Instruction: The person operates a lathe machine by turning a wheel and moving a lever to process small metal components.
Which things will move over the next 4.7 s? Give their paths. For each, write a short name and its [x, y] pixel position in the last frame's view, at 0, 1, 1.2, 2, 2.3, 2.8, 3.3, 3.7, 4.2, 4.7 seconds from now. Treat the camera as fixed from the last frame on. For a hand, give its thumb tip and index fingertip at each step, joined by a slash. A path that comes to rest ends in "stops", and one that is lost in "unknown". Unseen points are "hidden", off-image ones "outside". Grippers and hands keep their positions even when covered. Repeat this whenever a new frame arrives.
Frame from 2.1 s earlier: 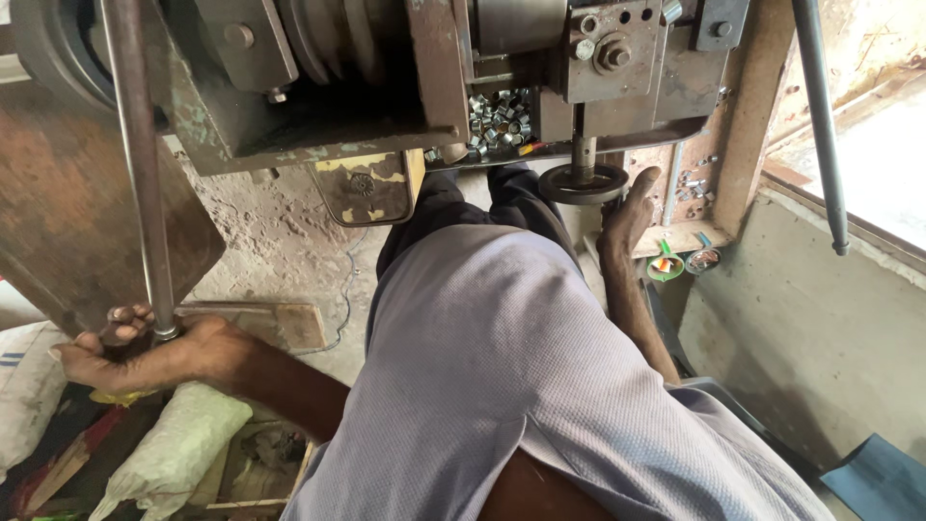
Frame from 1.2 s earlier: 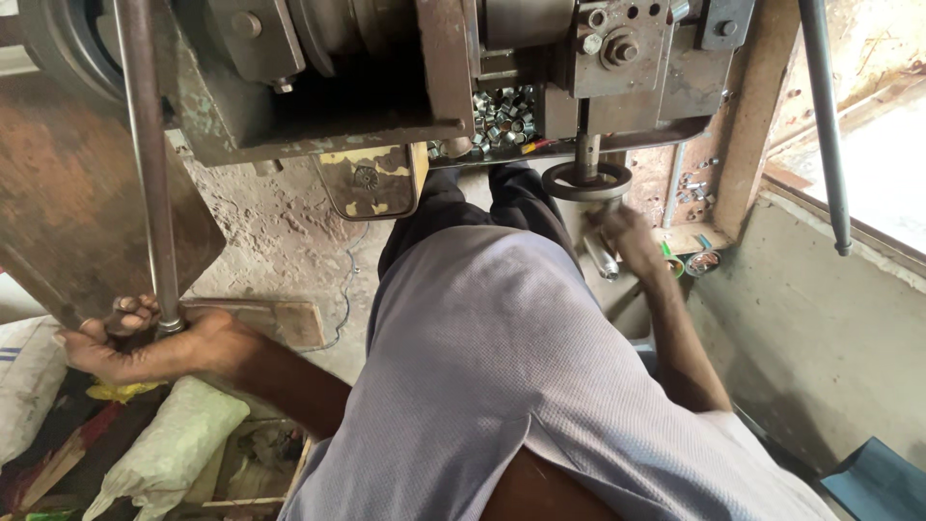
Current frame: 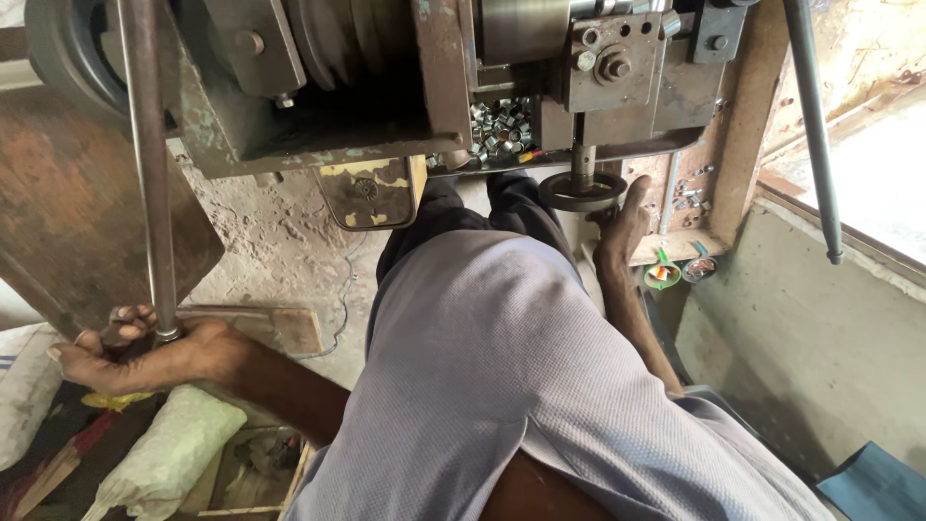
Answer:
left hand: [61, 365]/[95, 336] [63, 359]/[105, 338] [67, 356]/[103, 335] [46, 366]/[81, 332] [59, 363]/[83, 334] [63, 365]/[90, 333] [66, 365]/[95, 329] [88, 373]/[92, 336] [60, 359]/[86, 325] [55, 363]/[91, 334]
right hand: [642, 184]/[601, 193] [589, 196]/[577, 201] [568, 211]/[557, 219] [563, 200]/[555, 194] [631, 184]/[596, 184] [657, 179]/[618, 212] [555, 187]/[553, 189] [550, 197]/[548, 195] [590, 214]/[574, 208] [636, 183]/[597, 188]

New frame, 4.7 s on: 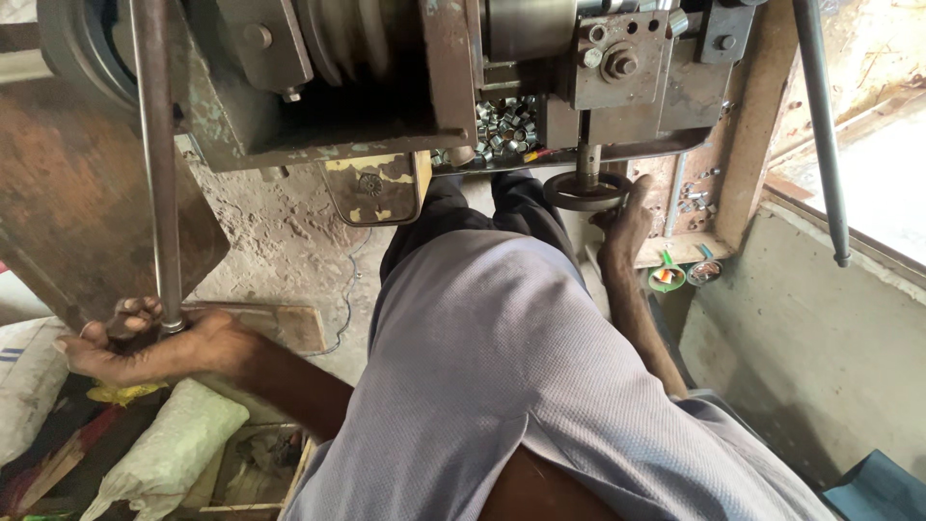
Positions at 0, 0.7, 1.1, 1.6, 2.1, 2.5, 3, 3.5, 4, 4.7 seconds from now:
long steel lever: [161, 165] [162, 162] [158, 163] [158, 164] [153, 158] [154, 160] [147, 155] [133, 132] [127, 130] [134, 141]
left hand: [66, 356]/[101, 328] [70, 357]/[105, 323] [77, 359]/[96, 319] [99, 351]/[85, 324] [64, 357]/[89, 325] [60, 357]/[90, 325] [61, 358]/[92, 327] [47, 349]/[86, 321] [33, 354]/[76, 327] [42, 356]/[76, 325]
right hand: [643, 183]/[603, 188] [606, 189]/[592, 205] [607, 207]/[592, 212] [551, 197]/[548, 202] [563, 206]/[559, 216] [656, 180]/[610, 207] [612, 186]/[589, 200] [562, 215]/[553, 222] [539, 204]/[538, 206] [638, 180]/[596, 204]

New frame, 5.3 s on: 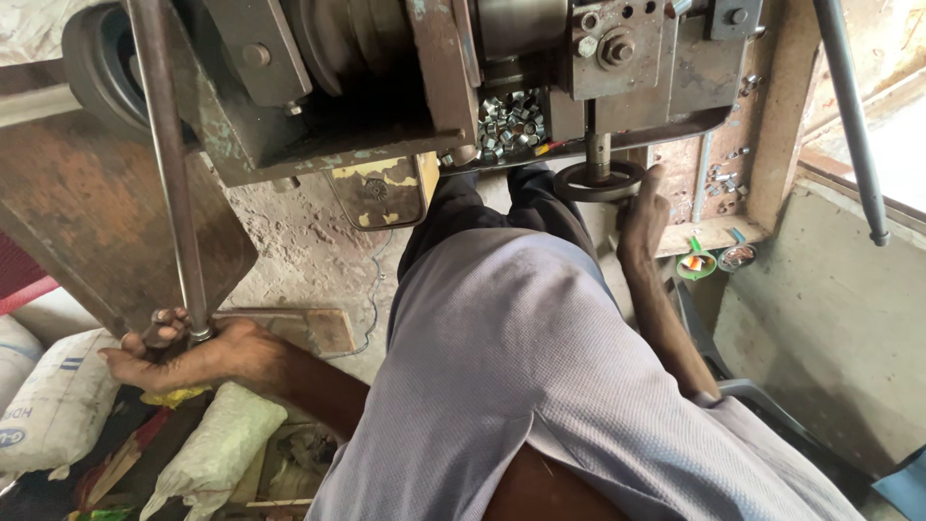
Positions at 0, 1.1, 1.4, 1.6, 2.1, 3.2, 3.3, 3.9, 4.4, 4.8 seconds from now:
left hand: [105, 367]/[133, 341] [94, 365]/[128, 342] [93, 366]/[123, 342] [99, 367]/[124, 345] [105, 365]/[132, 340] [135, 372]/[139, 350] [118, 367]/[122, 342] [99, 360]/[131, 341] stops
right hand: [653, 172]/[624, 214] [577, 215]/[574, 218] [563, 206]/[563, 212] [625, 181]/[597, 203] [677, 169]/[636, 206] [587, 183]/[582, 180] [560, 196]/[562, 197] [618, 179]/[593, 192] [671, 165]/[636, 205] [555, 190]/[560, 189]

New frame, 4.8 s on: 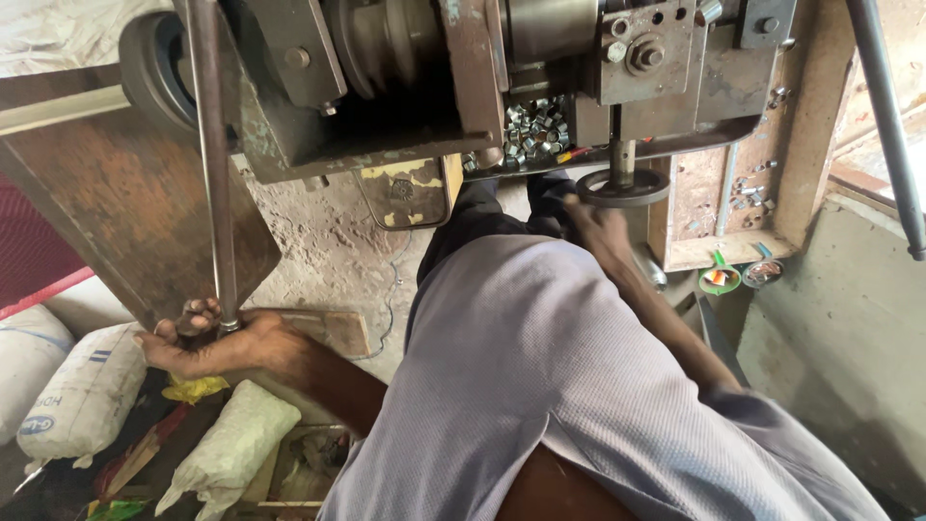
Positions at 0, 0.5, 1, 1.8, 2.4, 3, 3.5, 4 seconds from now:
left hand: [137, 347]/[168, 326] [148, 351]/[179, 331] [138, 349]/[162, 325] [141, 348]/[171, 330] [138, 351]/[168, 325] [174, 362]/[172, 336] [129, 349]/[156, 327] [145, 347]/[170, 328]
right hand: [580, 195]/[585, 195] [583, 200]/[584, 211] [615, 208]/[601, 217] [705, 174]/[663, 208] [580, 189]/[584, 192] [616, 189]/[605, 186] [628, 191]/[617, 188] [705, 175]/[660, 201]

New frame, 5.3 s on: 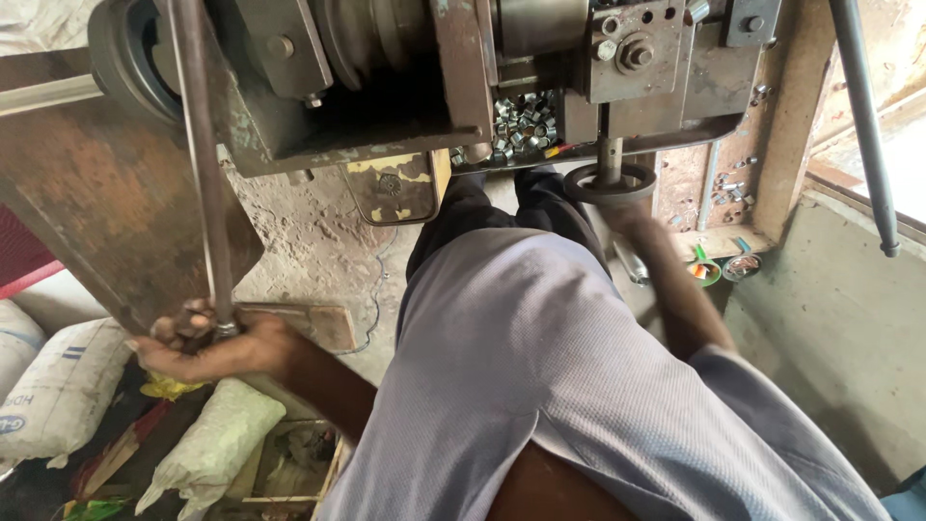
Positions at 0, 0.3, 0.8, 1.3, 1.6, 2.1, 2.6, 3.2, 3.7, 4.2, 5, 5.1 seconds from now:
long steel lever: [205, 165] [196, 158] [195, 158] [201, 165] [197, 163] [197, 164] [232, 185] [333, 199] [537, 84] hidden hidden hidden
dark metal handwheel: [609, 181] [612, 183] [610, 183] [612, 186] [612, 183] [611, 182] [612, 171] [583, 224] [607, 232] [626, 243] [605, 179] [602, 171]
left hand: [138, 356]/[164, 334] [117, 350]/[142, 325] [115, 346]/[145, 327] [117, 343]/[152, 330] [120, 348]/[148, 329] [130, 354]/[140, 325] [186, 330]/[193, 304] [317, 256]/[303, 245] [531, 123]/[514, 82] [488, 168]/[469, 144] [505, 206]/[491, 194] [505, 194]/[493, 183]
right hand: [576, 192]/[585, 196] [566, 206]/[574, 210] [598, 202]/[591, 219] [693, 176]/[652, 207] [694, 172]/[655, 210] [625, 197]/[615, 201] [628, 197]/[612, 214] [572, 228]/[563, 229] [572, 238]/[569, 247] [565, 234]/[565, 241] [525, 234]/[528, 238] [530, 221]/[531, 224]

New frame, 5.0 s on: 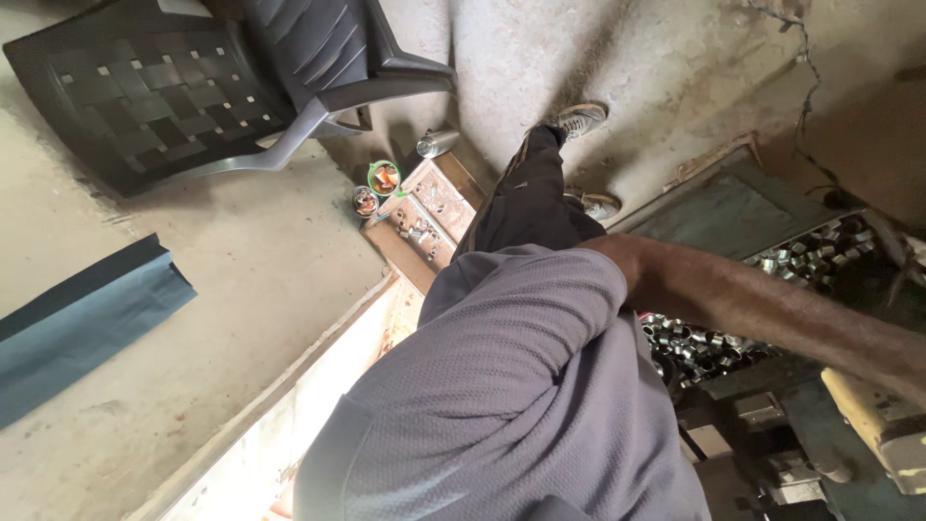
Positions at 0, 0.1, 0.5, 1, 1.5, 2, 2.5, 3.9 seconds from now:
dark metal handwheel: [779, 477] [794, 481] [861, 499] outside outside outside stops
right hand: [727, 357]/[710, 353] [738, 368]/[721, 362] [871, 443]/[847, 418] outside outside outside outside outside

